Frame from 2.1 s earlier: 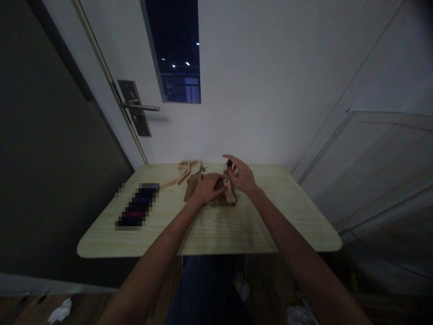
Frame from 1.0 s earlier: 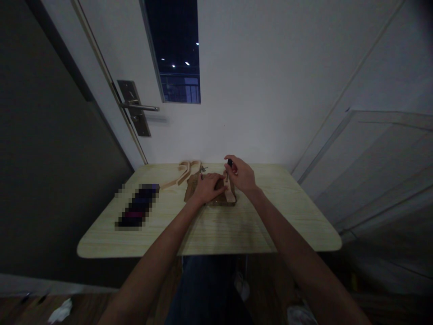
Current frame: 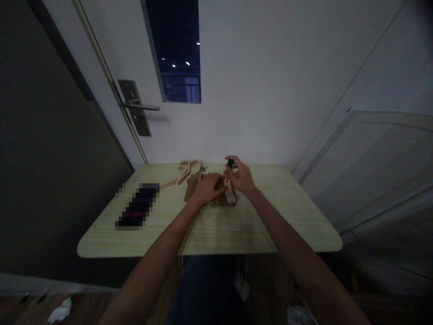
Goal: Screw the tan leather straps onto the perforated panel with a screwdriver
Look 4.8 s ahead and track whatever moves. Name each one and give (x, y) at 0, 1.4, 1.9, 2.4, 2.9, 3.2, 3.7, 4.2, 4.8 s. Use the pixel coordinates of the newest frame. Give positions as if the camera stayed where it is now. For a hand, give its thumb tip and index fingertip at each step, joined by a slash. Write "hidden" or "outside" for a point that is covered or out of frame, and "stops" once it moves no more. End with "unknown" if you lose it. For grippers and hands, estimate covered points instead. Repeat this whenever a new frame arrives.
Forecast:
right hand: (227, 168)/(224, 159) (225, 165)/(227, 165) (223, 167)/(226, 163) (226, 165)/(227, 163) (224, 165)/(226, 163) (227, 164)/(225, 158) (228, 168)/(224, 163) (222, 166)/(227, 161) (226, 159)/(226, 164)

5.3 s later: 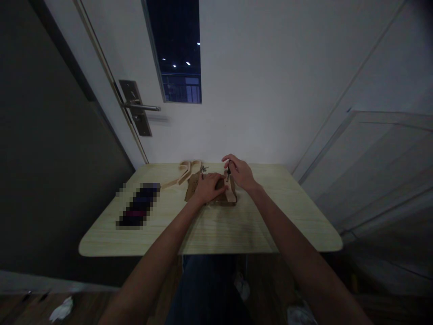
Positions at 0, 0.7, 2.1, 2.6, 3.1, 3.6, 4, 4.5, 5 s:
right hand: (229, 162)/(222, 162) (224, 162)/(227, 166) (227, 168)/(228, 163) (223, 170)/(227, 159) (227, 162)/(228, 150) (224, 165)/(233, 149) (229, 163)/(230, 151) (228, 163)/(232, 151) (224, 164)/(229, 152)

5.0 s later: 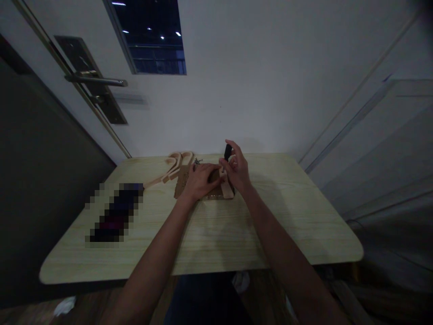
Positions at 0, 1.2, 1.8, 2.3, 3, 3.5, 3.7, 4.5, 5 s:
right hand: (219, 158)/(226, 142) (222, 157)/(230, 140) (222, 159)/(226, 142) (219, 161)/(226, 142) (217, 161)/(221, 150) (219, 160)/(227, 141) (218, 161)/(228, 141) (221, 158)/(231, 148) (220, 159)/(226, 148)

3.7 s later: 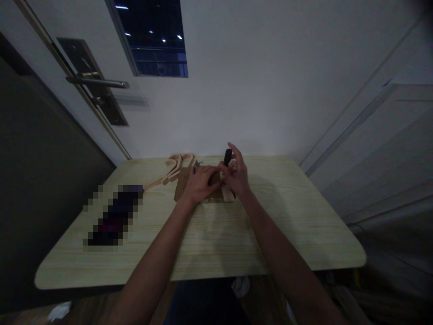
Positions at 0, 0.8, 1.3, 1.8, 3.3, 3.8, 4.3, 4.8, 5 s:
right hand: (219, 164)/(229, 144) (222, 161)/(232, 151) (221, 162)/(228, 150) (223, 162)/(229, 149) (222, 161)/(228, 147) (226, 161)/(228, 145) (230, 160)/(227, 145) (225, 160)/(228, 146) (223, 161)/(231, 147)

